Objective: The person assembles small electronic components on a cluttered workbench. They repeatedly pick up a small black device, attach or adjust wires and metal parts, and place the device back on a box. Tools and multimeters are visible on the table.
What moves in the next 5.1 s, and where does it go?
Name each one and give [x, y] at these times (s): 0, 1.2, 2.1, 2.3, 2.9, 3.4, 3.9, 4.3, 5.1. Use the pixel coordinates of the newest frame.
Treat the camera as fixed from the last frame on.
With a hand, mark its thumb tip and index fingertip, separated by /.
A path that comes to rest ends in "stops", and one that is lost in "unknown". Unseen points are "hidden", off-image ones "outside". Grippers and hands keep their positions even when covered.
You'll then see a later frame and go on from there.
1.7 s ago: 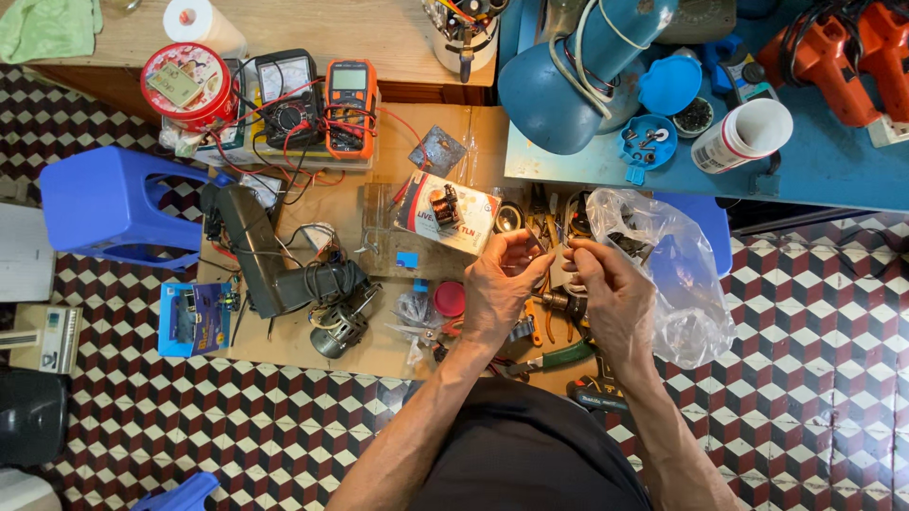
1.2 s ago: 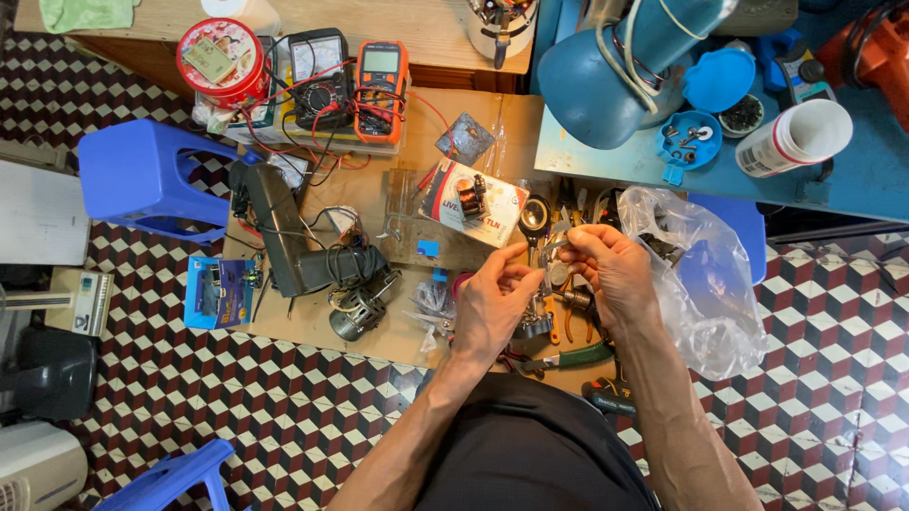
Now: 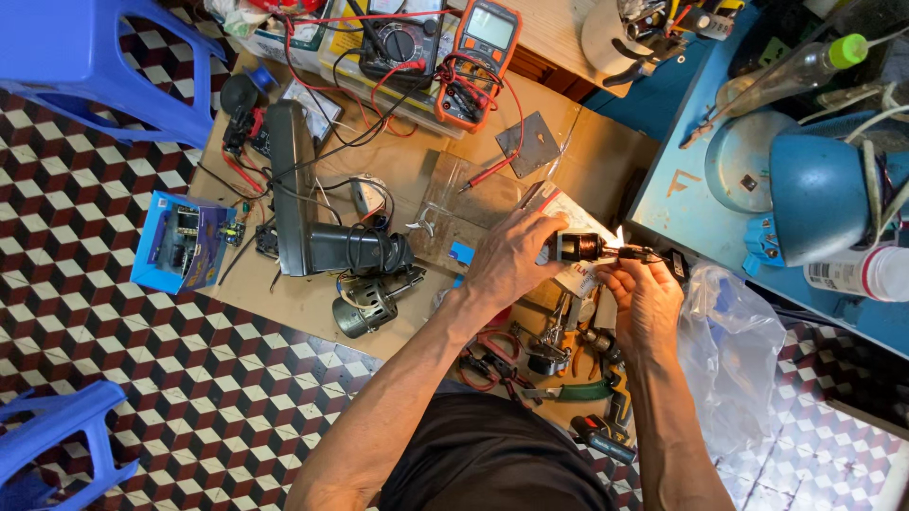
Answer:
small copper-wound transformer: [575, 247] [554, 261] [566, 262] [567, 263] [570, 263] [579, 255] [590, 253] [595, 255] [585, 261]
thin metal lamination plate: [608, 267] [561, 255] [567, 259] [568, 260] [568, 258] hidden hidden hidden hidden
left hand: [564, 269]/[562, 221] [532, 283]/[539, 239] [528, 286]/[542, 239] [528, 285]/[543, 239] [533, 281]/[547, 238] [553, 277]/[560, 231] [575, 275]/[571, 229] [583, 278]/[578, 236] [565, 281]/[566, 230]
right hand: [627, 258]/[626, 251] [573, 268]/[565, 264] [576, 276]/[574, 261] [574, 281]/[575, 264] [571, 284]/[577, 263] [581, 283]/[583, 265] [599, 283]/[601, 268] [601, 285]/[598, 272] [637, 355]/[639, 332]

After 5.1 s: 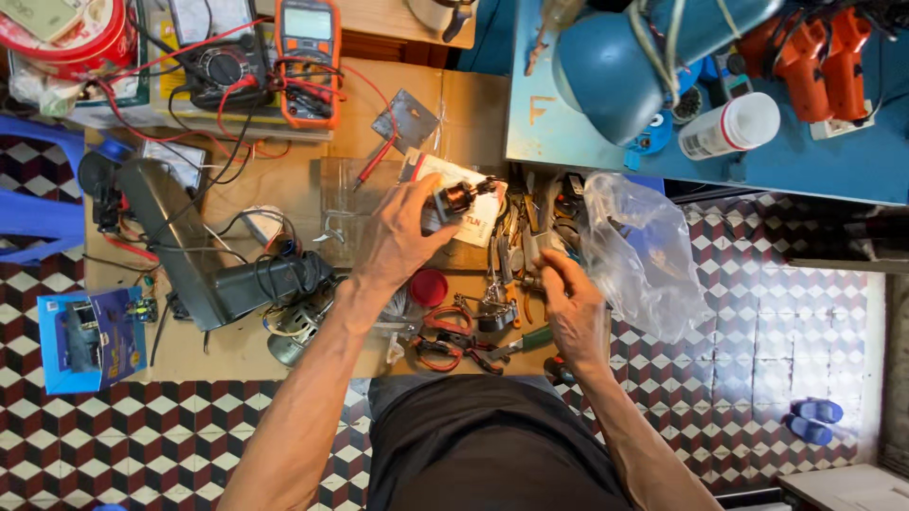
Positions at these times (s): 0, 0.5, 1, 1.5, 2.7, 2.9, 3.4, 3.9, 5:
clear plastic bag of metal plates: [643, 258] [643, 258] [634, 254] [619, 251] stops
bunch of metal lamination plates: hidden hidden hidden hidden [601, 257] [614, 261] [637, 267] [574, 169] hidden
left hand: [454, 225]/[435, 178] [517, 312]/[505, 275] [530, 326]/[519, 292] [502, 339]/[489, 307] [499, 333]/[490, 307] [510, 339]/[503, 310] [535, 341]/[528, 313] [525, 323]/[514, 296] [497, 309]/[486, 288]
right hand: [548, 270]/[545, 249] [574, 265]/[567, 258] [578, 233]/[581, 224] [575, 216]/[570, 225] [607, 243]/[601, 248] [621, 257]/[613, 259] [642, 268]/[631, 272] [579, 166]/[567, 173] [598, 103]/[584, 118]

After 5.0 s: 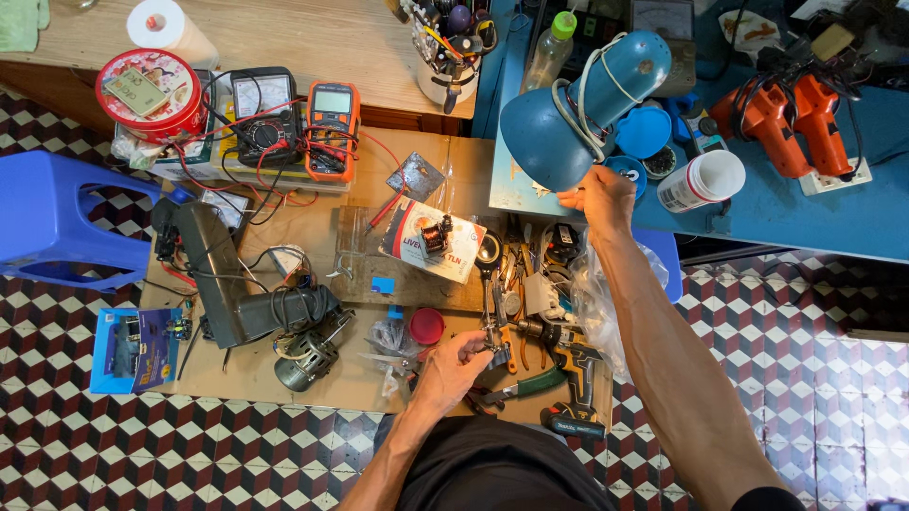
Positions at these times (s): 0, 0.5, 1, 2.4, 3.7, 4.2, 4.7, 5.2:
bunch of metal lamination plates: hidden [537, 263] [502, 342] outside outside outside outside [538, 460]
left hand: [487, 355]/[480, 334] [495, 283]/[502, 270] [489, 322]/[507, 319] outside outside outside [479, 491]/[510, 496] [509, 394]/[525, 384]
right hand: [585, 166]/[573, 179] [556, 258]/[542, 261] [519, 355]/[522, 337] outside outside outside outside [563, 437]/[554, 438]

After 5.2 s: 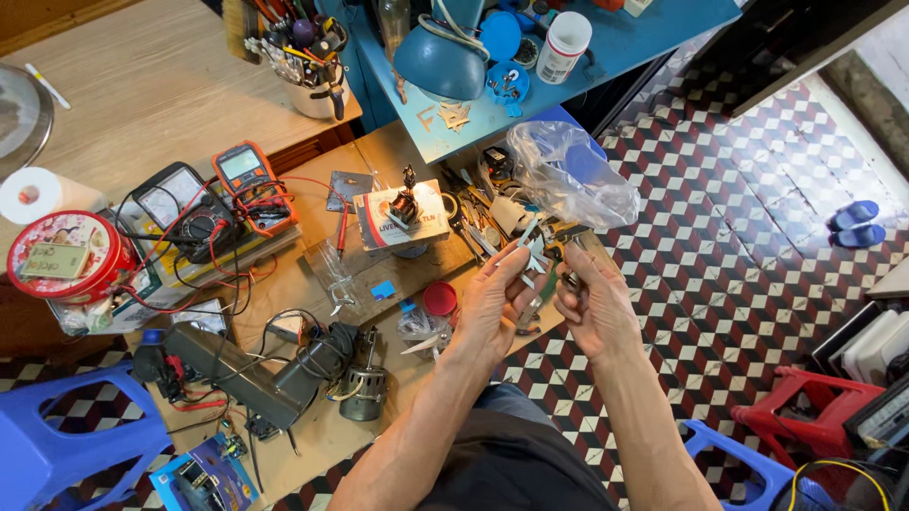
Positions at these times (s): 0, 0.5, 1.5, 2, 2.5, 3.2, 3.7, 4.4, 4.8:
clear plastic bag of metal plates: [571, 175] [571, 175] [560, 193] [558, 164] stops
bunch of metal lamination plates: [570, 280] [584, 251] hidden hidden hidden hidden hidden hidden hidden
thin F-shaped metal plate: [533, 255] [509, 260] [542, 212] [516, 217] [487, 223] [470, 201] [468, 200] [466, 191] [464, 185]
thin F-shaped metal plate: hidden hidden hidden hidden hidden hidden [493, 88] [476, 156] [492, 166]
left hand: [517, 252]/[524, 242] [497, 261]/[508, 255] [534, 209]/[533, 206] [507, 199]/[506, 194] [475, 218]/[476, 216] [481, 204]/[478, 195] [478, 201]/[475, 193] [463, 189]/[464, 183] [450, 188]/[459, 179]
right hand: [574, 248]/[569, 257] [601, 231]/[584, 237] [563, 213]/[547, 212] [472, 161]/[470, 142] [456, 148]/[452, 137] [463, 129]/[461, 126] [473, 114]/[474, 110] [496, 158]/[489, 149] [499, 169]/[492, 158]

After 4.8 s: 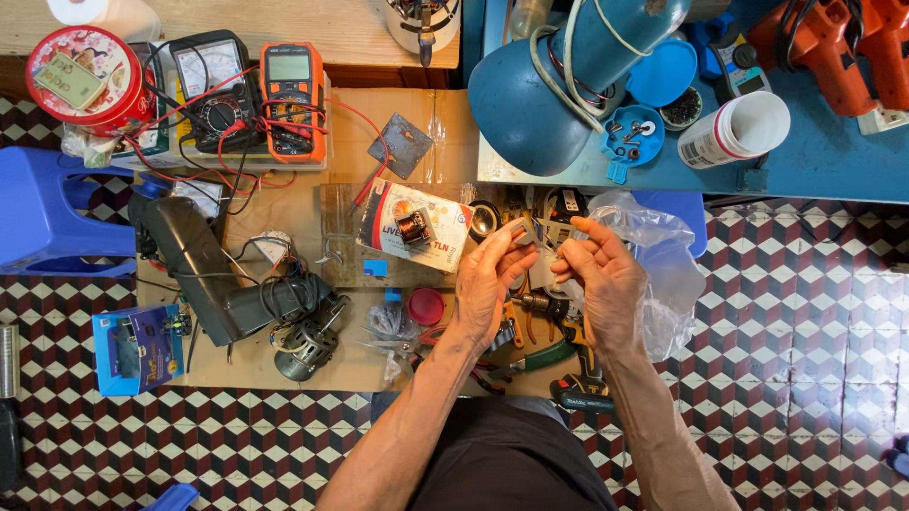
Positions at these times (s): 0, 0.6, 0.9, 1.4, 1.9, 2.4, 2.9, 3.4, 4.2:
thin F-shaped metal plate: [521, 234] [531, 237] [548, 254] [536, 256] [536, 260] [535, 262] [536, 259] [524, 258] [444, 290]
left hand: [502, 233]/[522, 222] [503, 235]/[527, 224] [537, 257]/[541, 227] [539, 276]/[517, 221] [514, 252]/[527, 240] [517, 253]/[518, 243] [508, 252]/[516, 234] [525, 283]/[513, 246] [410, 329]/[413, 297]
right hand: [570, 246]/[572, 224] [564, 243]/[562, 231] [562, 242]/[559, 239] [565, 247]/[567, 240] [560, 260]/[551, 251] [554, 264]/[550, 254] [553, 261]/[554, 254] [543, 264]/[547, 256] [479, 316]/[477, 315]

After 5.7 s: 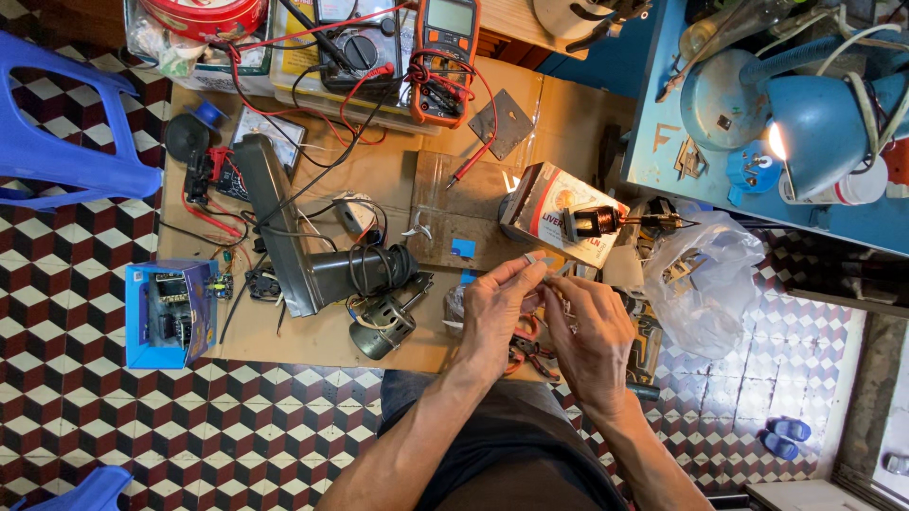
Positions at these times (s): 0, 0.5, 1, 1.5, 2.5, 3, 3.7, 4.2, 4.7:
thin F-shaped metal plate: [541, 273] [554, 266] [546, 224] [562, 230] [570, 227] [561, 224] hidden hidden hidden
left hand: [539, 267]/[543, 259] [546, 266]/[550, 258] [536, 233]/[533, 228] [553, 233]/[551, 229] [568, 231]/[561, 222] [569, 253]/[557, 221] [538, 259]/[518, 217] [557, 312]/[539, 274] [641, 267]/[631, 250]
right hand: [546, 299]/[556, 282] [584, 271]/[573, 269] [610, 262]/[618, 243] [599, 253]/[602, 222] [598, 261]/[593, 238] [593, 260]/[587, 236] [659, 222]/[660, 203] [667, 160]/[663, 161] [659, 250]/[652, 242]

